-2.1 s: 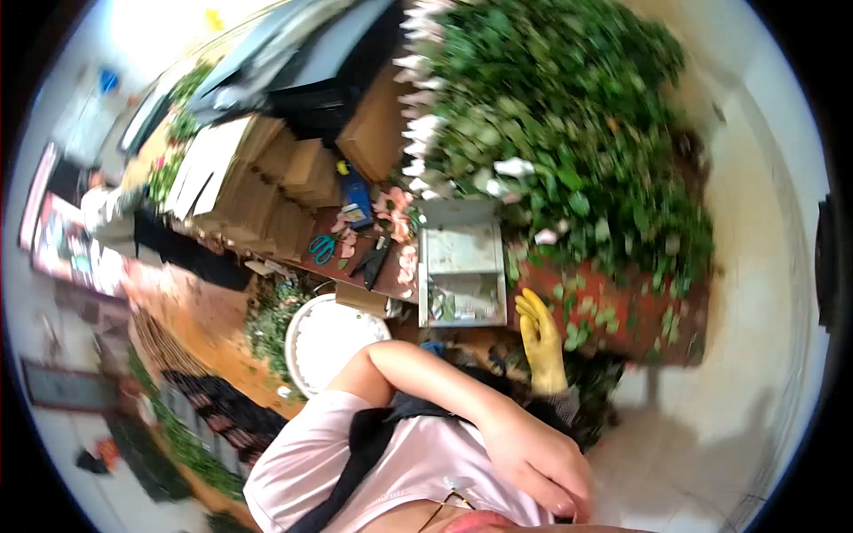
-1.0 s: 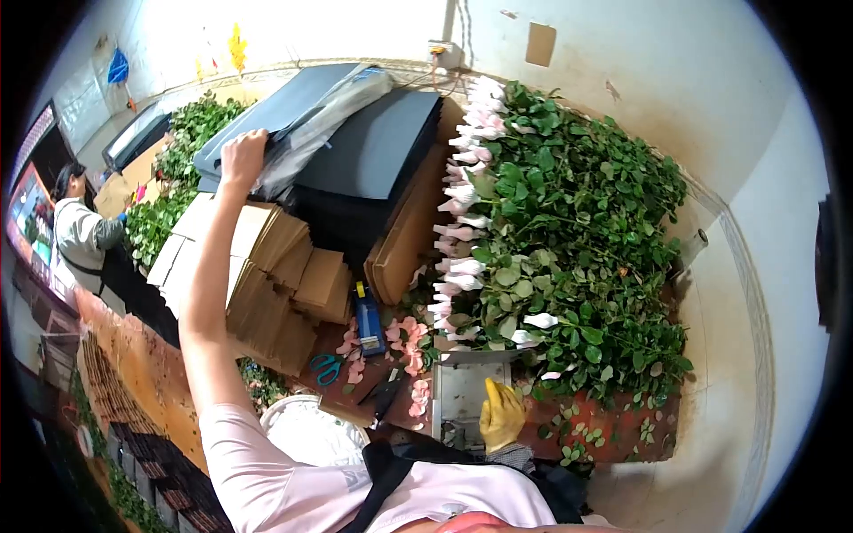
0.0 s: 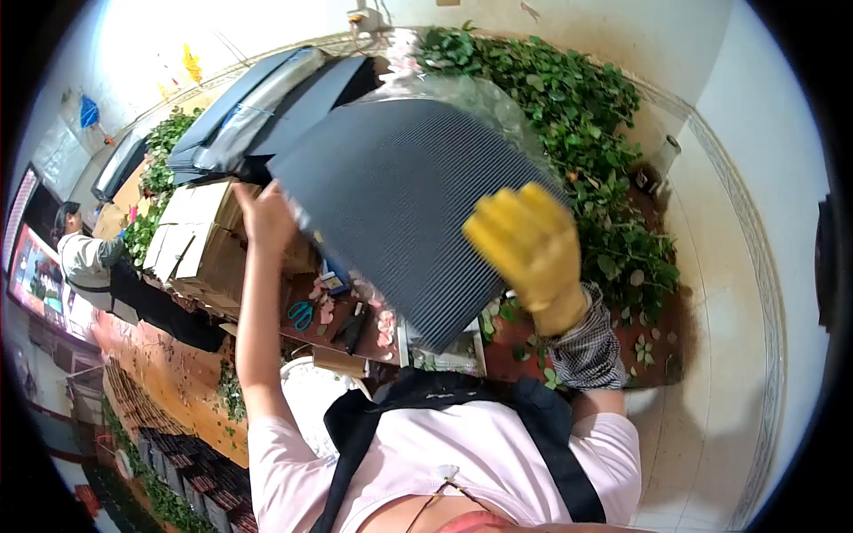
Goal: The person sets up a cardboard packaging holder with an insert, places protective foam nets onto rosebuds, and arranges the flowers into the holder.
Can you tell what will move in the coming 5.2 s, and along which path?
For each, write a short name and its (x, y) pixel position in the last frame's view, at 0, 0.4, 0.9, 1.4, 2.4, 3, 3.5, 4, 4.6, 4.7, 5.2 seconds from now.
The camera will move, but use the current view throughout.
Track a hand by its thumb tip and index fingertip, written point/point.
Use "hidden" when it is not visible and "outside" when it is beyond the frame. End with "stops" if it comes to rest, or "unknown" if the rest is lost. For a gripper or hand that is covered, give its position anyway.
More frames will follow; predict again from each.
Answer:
black corrugated sheet with clear film: (407, 200) (369, 255) (397, 230) (418, 282) (442, 314) (436, 316) (435, 325) (430, 331) stops
left hand: (251, 182)/(294, 167) (261, 191)/(261, 179) (345, 227)/(345, 187) (357, 306)/(357, 298) (441, 336)/(440, 299) (434, 352)/(437, 317) (434, 350)/(435, 316) (283, 276)/(280, 273) (296, 236)/(278, 235) (297, 238)/(278, 229) (285, 247)/(282, 239)
right hand: (489, 253)/(472, 226) (492, 332)/(472, 319) (458, 190)/(440, 166) (467, 281)/(458, 270) (424, 288)/(411, 260) (451, 361)/(449, 351) (455, 317)/(444, 292) (454, 350)/(438, 310) stops

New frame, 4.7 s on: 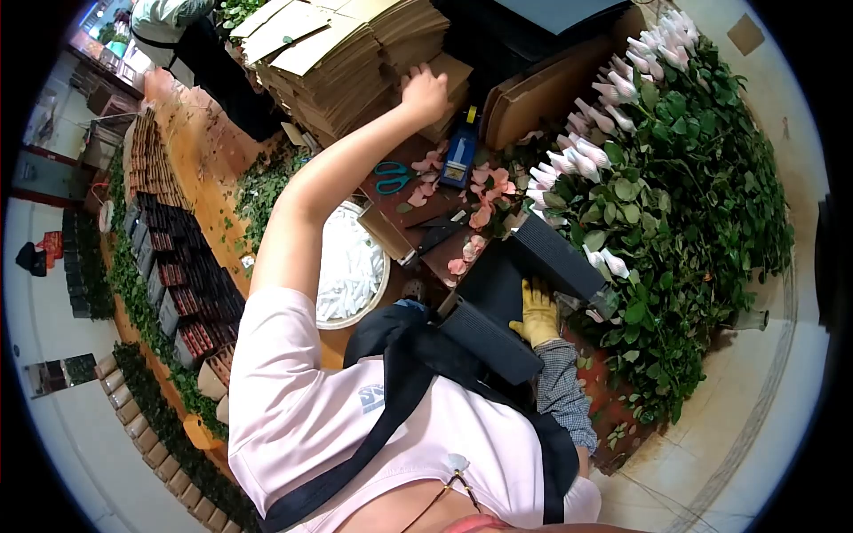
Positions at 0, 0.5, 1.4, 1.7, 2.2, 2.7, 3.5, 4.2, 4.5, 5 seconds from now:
black corrugated sheet with clear film: (504, 288) (501, 289) (510, 303) (515, 304) (496, 293) (545, 298) stops
small brown cardboard insert: (445, 75) (447, 81) (496, 278) (502, 282) (509, 284) (509, 280) (497, 277) (512, 272) stops
leafy pink rose stem: hidden hidden hidden hidden hidden hidden (697, 234) (541, 340) (539, 339) (545, 348)
leafy pink rose stem: hidden hidden hidden hidden hidden hidden hidden hidden (669, 278) (712, 301)
left hand: (450, 105)/(435, 79) (429, 103)/(432, 92) (475, 282)/(478, 279) (491, 281)/(480, 279) (485, 287)/(484, 286) (494, 292)/(485, 292) (489, 294)/(486, 283) (487, 301)/(493, 290) stops
right hand: (512, 324)/(529, 278) (511, 325)/(528, 279) (512, 325)/(528, 282) (515, 312)/(524, 280) (512, 288)/(509, 268) (513, 350)/(521, 325) (717, 248)/(720, 238) (593, 342)/(596, 332) (656, 261)/(659, 254) (723, 330)/(725, 320)

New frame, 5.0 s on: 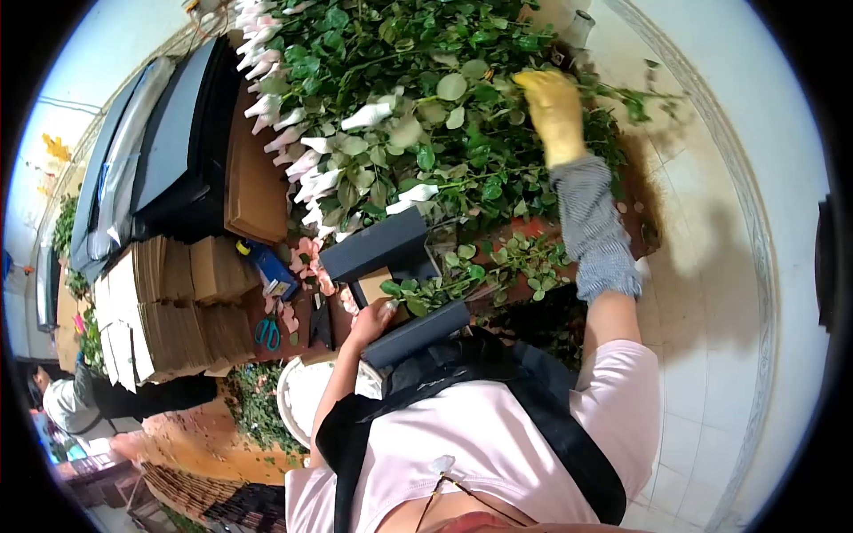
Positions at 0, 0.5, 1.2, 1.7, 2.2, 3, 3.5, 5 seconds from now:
leafy pink rose stem: (493, 91) (490, 271) (476, 270) hidden hidden hidden hidden hidden
leafy pink rose stem: hidden (517, 176) (513, 154) (472, 217) (473, 273) (474, 269) (474, 269) hidden
leafy pink rose stem: hidden hidden hidden hidden hidden (503, 151) (521, 200) (485, 258)
left hand: (394, 309)/(388, 301) (391, 311)/(389, 300) (396, 319)/(390, 291) (393, 315)/(390, 294) (392, 312)/(390, 298) (392, 311)/(386, 297) (391, 310)/(378, 285) (393, 310)/(377, 286)
right hand: (525, 90)/(515, 84) (481, 279)/(482, 282) (540, 158)/(534, 142) (509, 216)/(501, 213) (476, 273)/(474, 263) (537, 157)/(537, 141) (556, 202)/(543, 191) (525, 169)/(521, 154)

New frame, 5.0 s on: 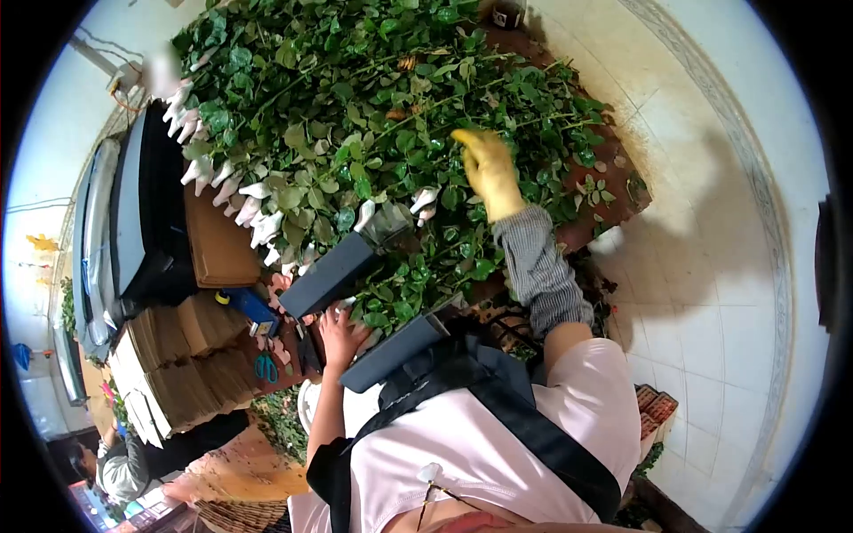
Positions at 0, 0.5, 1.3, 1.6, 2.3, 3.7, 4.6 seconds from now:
leafy pink rose stem: hidden (446, 127) (399, 262) (369, 270) hidden hidden hidden
white foam bud nets: hidden hidden (342, 325) (342, 325) (334, 323) (321, 318) (298, 417)
left hand: (368, 328)/(347, 308) (367, 329)/(347, 309) (362, 330)/(344, 312) (333, 347)/(336, 347) (335, 341)/(333, 347) (317, 326)/(319, 326) (311, 412)/(303, 420)
right hand: (460, 161)/(454, 145) (524, 95)/(507, 79) (449, 249)/(442, 238) (381, 310)/(361, 296) (361, 328)/(358, 318) (362, 281)/(361, 271) (360, 294)/(353, 282)

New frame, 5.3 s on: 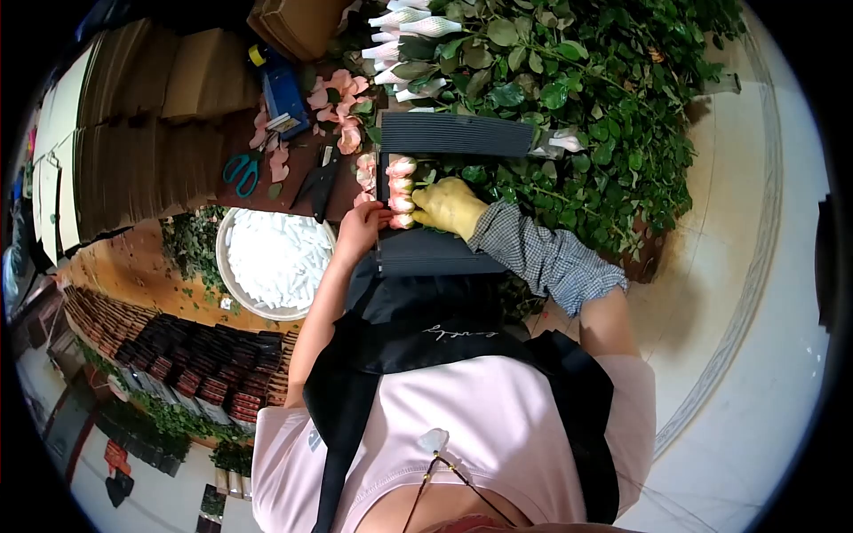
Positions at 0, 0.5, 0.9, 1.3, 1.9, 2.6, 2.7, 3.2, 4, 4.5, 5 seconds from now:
black corrugated sheet: hidden hidden hidden hidden hidden hidden hidden hidden (497, 117) (470, 101) (468, 153)
left hand: (377, 210)/(385, 206) (400, 220)/(402, 203) (404, 220)/(405, 205) (389, 186)/(377, 169) (406, 183)/(394, 168) (416, 196)/(415, 195) (415, 192)/(415, 196) (423, 195)/(419, 206) (389, 202)/(373, 211) (396, 208)/(371, 210) (473, 155)/(441, 141)
right hand: (414, 219)/(426, 202) (420, 199)/(425, 190) (423, 194)/(424, 187) (416, 187)/(424, 178) (420, 185)/(406, 159) (430, 193)/(415, 158) (437, 172)/(431, 133) unknown

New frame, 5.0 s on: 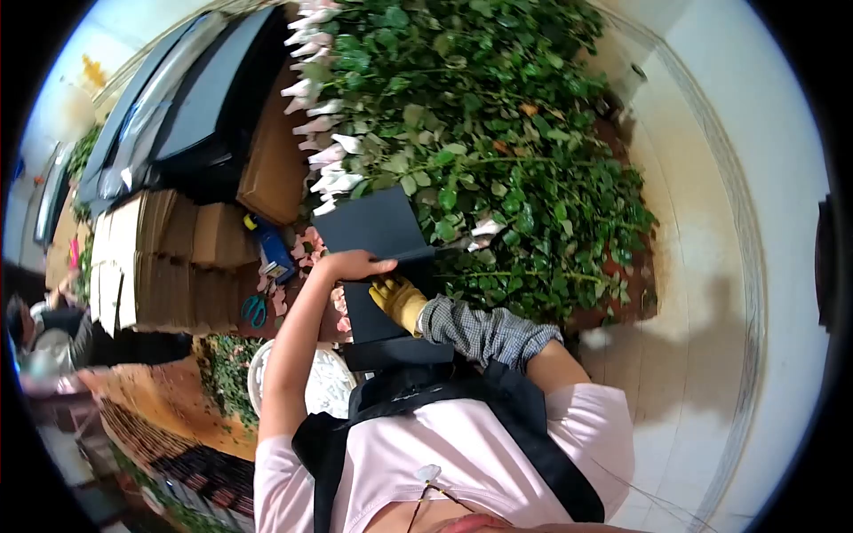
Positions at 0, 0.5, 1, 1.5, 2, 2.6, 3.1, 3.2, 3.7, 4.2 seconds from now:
black corrugated sheet: (376, 260) (357, 281) (372, 282) (376, 281) (384, 281) (388, 263) stops
small brown cardboard insert: (216, 233) (216, 233) (214, 225) (211, 228) (307, 319) (374, 310) (379, 299) (380, 297) (386, 291) (386, 291)
left hand: (394, 263)/(381, 261) (344, 242)/(345, 237) (226, 238)/(211, 232) (223, 236)/(202, 226) (303, 314)/(306, 299) (366, 300)/(355, 306) (380, 327)/(380, 320) (383, 327)/(381, 321) (365, 320)/(370, 309) (382, 326)/(382, 316)
right hand: (399, 317)/(373, 289) (398, 316)/(374, 288) (399, 321)/(372, 288) (398, 314)/(372, 289) (391, 305)/(373, 289) (388, 309)/(374, 289) (427, 216)/(412, 195) (454, 166)/(454, 145) (497, 289)/(494, 287) (468, 171)/(467, 149)

